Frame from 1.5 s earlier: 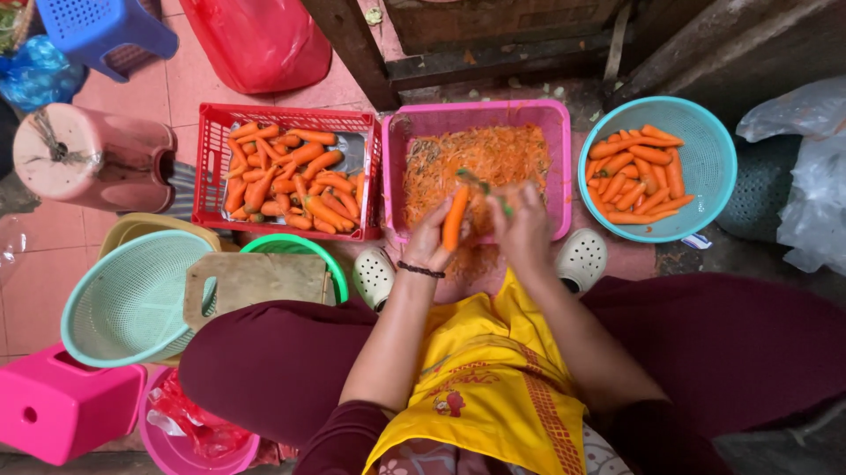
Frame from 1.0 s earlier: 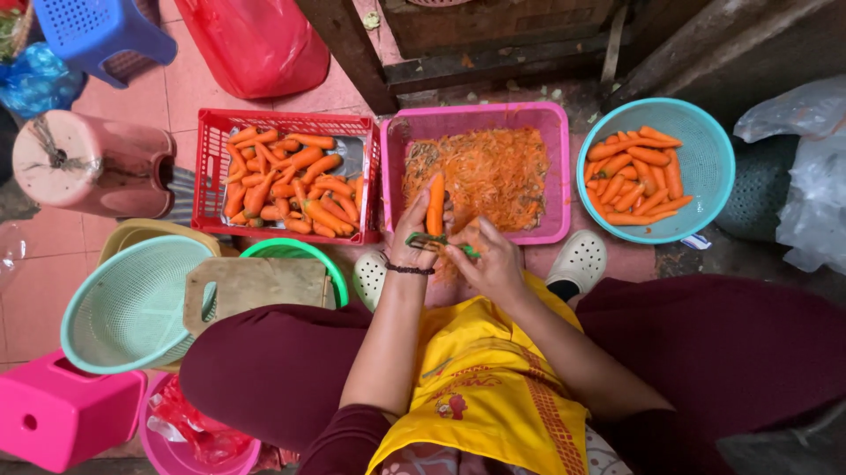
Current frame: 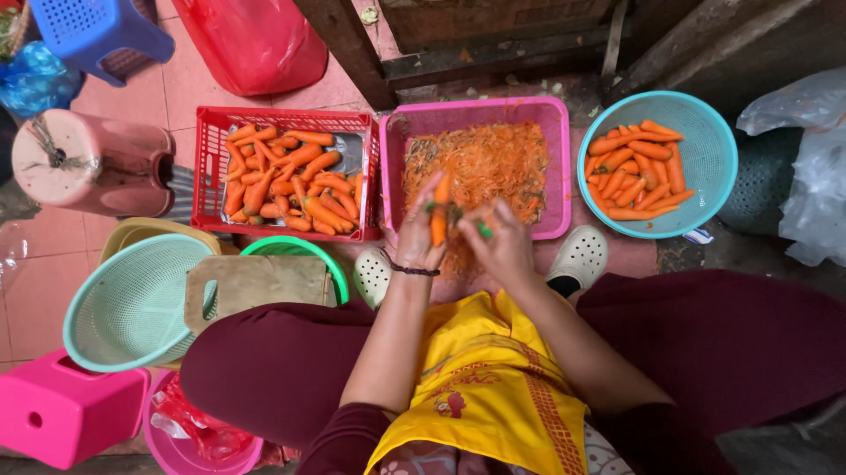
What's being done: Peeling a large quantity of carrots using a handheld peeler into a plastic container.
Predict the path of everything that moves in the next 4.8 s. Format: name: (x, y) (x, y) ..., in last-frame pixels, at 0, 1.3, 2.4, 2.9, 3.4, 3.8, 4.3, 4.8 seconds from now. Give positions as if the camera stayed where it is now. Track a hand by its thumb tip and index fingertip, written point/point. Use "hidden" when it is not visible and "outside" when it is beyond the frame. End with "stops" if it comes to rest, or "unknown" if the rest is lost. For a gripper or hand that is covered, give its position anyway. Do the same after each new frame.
green-handled peeler: (459, 218) (489, 187) (491, 183) (446, 219) (442, 236) (474, 201) (488, 184) (454, 212)
left hand: (436, 195)/(438, 174) (444, 198)/(453, 183) (446, 199)/(453, 184) (433, 195)/(437, 178) (422, 189)/(429, 180) (435, 196)/(442, 184) (441, 199)/(451, 186) (432, 195)/(437, 179)
right hand: (464, 222)/(469, 216) (488, 200)/(496, 194) (488, 197)/(496, 189) (455, 225)/(462, 220) (448, 242)/(453, 231) (473, 212)/(478, 205) (487, 198)/(493, 191) (460, 221)/(466, 215)

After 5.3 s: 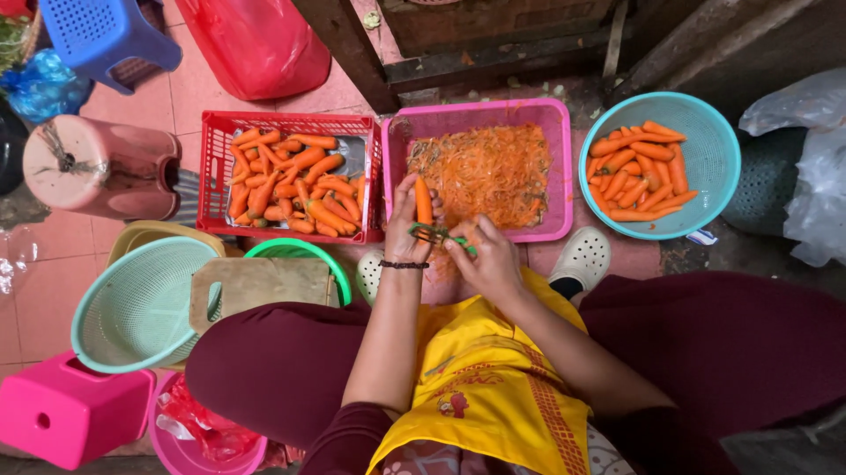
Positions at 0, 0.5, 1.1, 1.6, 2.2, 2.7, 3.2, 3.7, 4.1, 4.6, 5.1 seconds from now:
orange carrot: (423, 206) (432, 212) (429, 208) (439, 199) (444, 202) (451, 202) (462, 198) (460, 197) (471, 193) (463, 190) (457, 195)
green-handled peeler: (443, 236) (453, 225) (456, 219) (447, 225) (461, 204) (466, 195) (480, 180) (502, 174) (504, 171) (496, 174) (475, 188)
left hand: (416, 191)/(418, 175) (426, 194)/(430, 181) (420, 190)/(426, 180) (427, 188)/(440, 179) (438, 202)/(445, 187) (447, 202)/(453, 188) (455, 206)/(464, 189) (445, 203)/(457, 187) (456, 208)/(466, 187) (459, 208)/(462, 188) (452, 202)/(467, 204)
right hand: (447, 242)/(453, 235) (458, 233)/(463, 225) (459, 228)/(465, 219) (452, 233)/(460, 224) (472, 215)/(475, 208) (477, 210)/(480, 202) (488, 200)/(495, 195) (501, 193)/(507, 186) (504, 187)/(511, 181) (498, 196)/(502, 189) (480, 203)/(488, 199)

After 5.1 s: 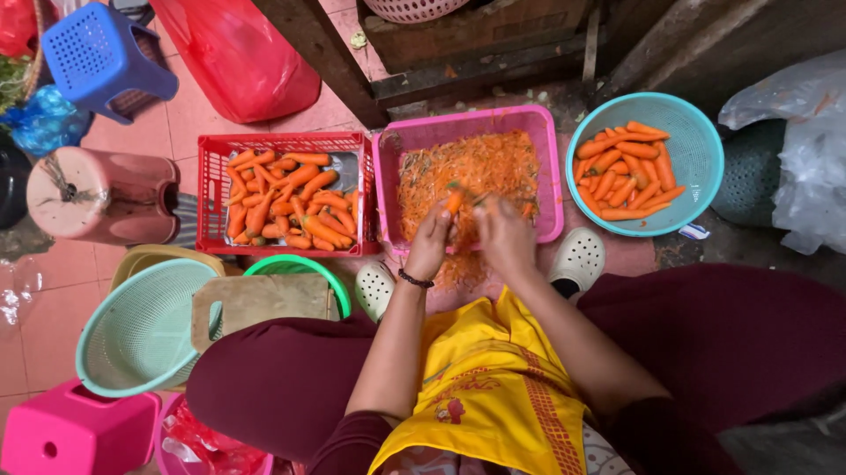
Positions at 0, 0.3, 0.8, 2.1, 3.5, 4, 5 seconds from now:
orange carrot: (453, 205) (462, 203) (462, 228) (460, 200) (472, 217) (458, 200) (481, 215)
green-handled peeler: (471, 197) (493, 179) (474, 206) (469, 198) (494, 190) (492, 179) (501, 189)
left hand: (449, 211)/(464, 212) (450, 215)/(463, 206) (459, 226)/(458, 219) (450, 212)/(456, 200) (473, 228)/(466, 213) (456, 216)/(453, 203) (469, 222)/(471, 217)
right hand: (477, 211)/(485, 206) (492, 198)/(499, 195) (468, 233)/(477, 212) (478, 212)/(483, 205) (481, 195)/(484, 203) (493, 199)/(501, 192) (490, 191)/(489, 201)

